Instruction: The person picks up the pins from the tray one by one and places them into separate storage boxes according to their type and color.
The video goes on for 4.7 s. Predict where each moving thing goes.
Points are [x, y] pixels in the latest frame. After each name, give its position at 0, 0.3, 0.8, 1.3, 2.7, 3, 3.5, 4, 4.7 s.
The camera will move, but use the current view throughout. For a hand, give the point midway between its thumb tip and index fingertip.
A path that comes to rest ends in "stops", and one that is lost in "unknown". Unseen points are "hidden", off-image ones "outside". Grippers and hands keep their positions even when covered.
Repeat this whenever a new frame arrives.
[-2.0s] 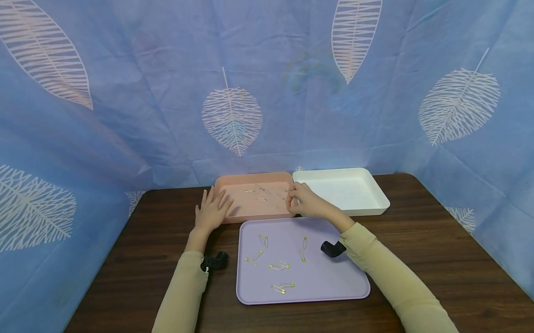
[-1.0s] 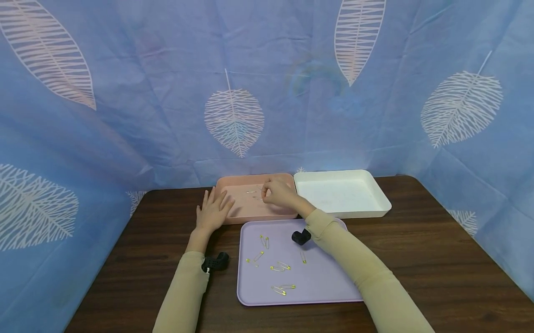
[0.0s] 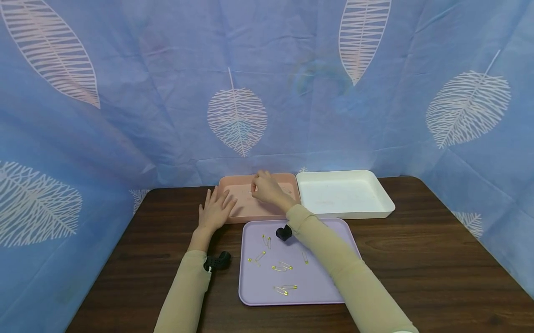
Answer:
silver safety pin: [247, 195] [244, 207] stops
right hand: [260, 194] [260, 193] [267, 192] [279, 193] [333, 195] [347, 193] [365, 192] [372, 194] [376, 200]

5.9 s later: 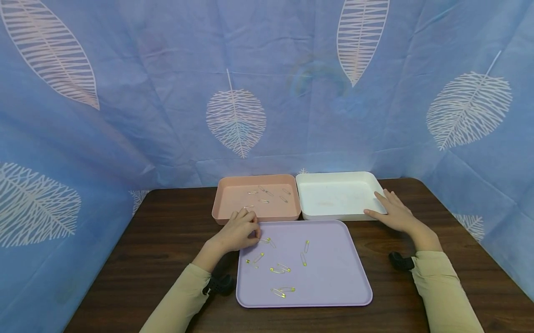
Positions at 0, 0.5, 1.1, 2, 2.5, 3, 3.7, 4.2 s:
gold safety pin: [264, 240] [265, 239] [277, 222] [302, 198] [308, 190] [315, 187] hidden hidden
left hand: [263, 240] [264, 238] [275, 222] [301, 198] [309, 192] [317, 189] stops

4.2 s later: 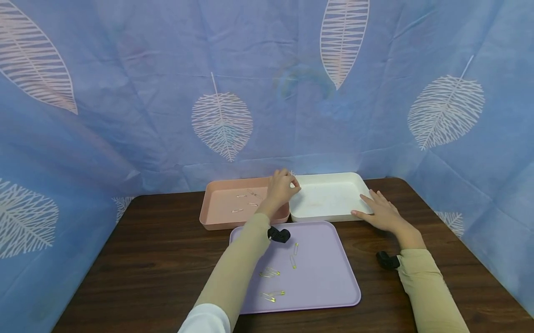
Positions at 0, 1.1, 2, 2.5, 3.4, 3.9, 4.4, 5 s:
gold safety pin: [260, 246] [260, 246] [260, 246] [260, 246] [259, 250] [260, 249] [268, 238] [284, 222]
left hand: [305, 189] [281, 202] [262, 234] [263, 243] [258, 250] [259, 249] [266, 238] [282, 223]

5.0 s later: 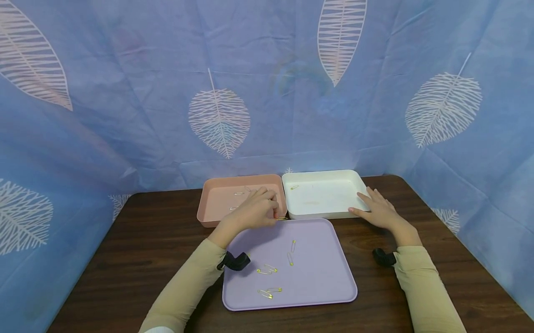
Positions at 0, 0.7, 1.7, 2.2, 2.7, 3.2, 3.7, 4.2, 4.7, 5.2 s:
gold safety pin: [282, 219] [299, 204] [306, 189] [301, 193] stops
left hand: [280, 220] [299, 205] [307, 190] [307, 189] [305, 189] [301, 190] [288, 196] [275, 207] [265, 224] [253, 240]

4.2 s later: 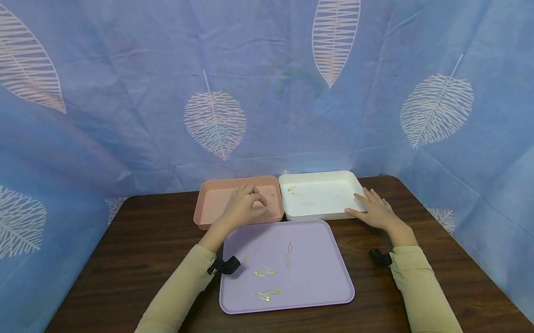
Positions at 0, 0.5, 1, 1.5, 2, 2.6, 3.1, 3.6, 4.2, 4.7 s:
gold safety pin: [236, 268] [236, 268] [236, 268] [236, 268] [237, 267] [238, 266] [242, 261] [253, 253] [265, 239] [279, 225]
left hand: [272, 208] [262, 225] [250, 242] [240, 263] [237, 268] [237, 268] [242, 262] [252, 253] [266, 239] [278, 225]

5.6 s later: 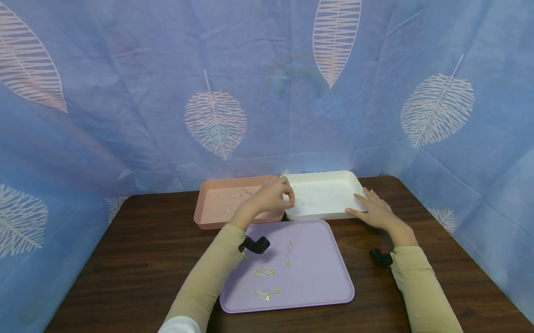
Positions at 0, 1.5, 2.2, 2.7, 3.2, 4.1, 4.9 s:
left hand: [299, 206] [301, 199] [299, 199] [295, 203] [287, 210] [271, 225] [256, 242]

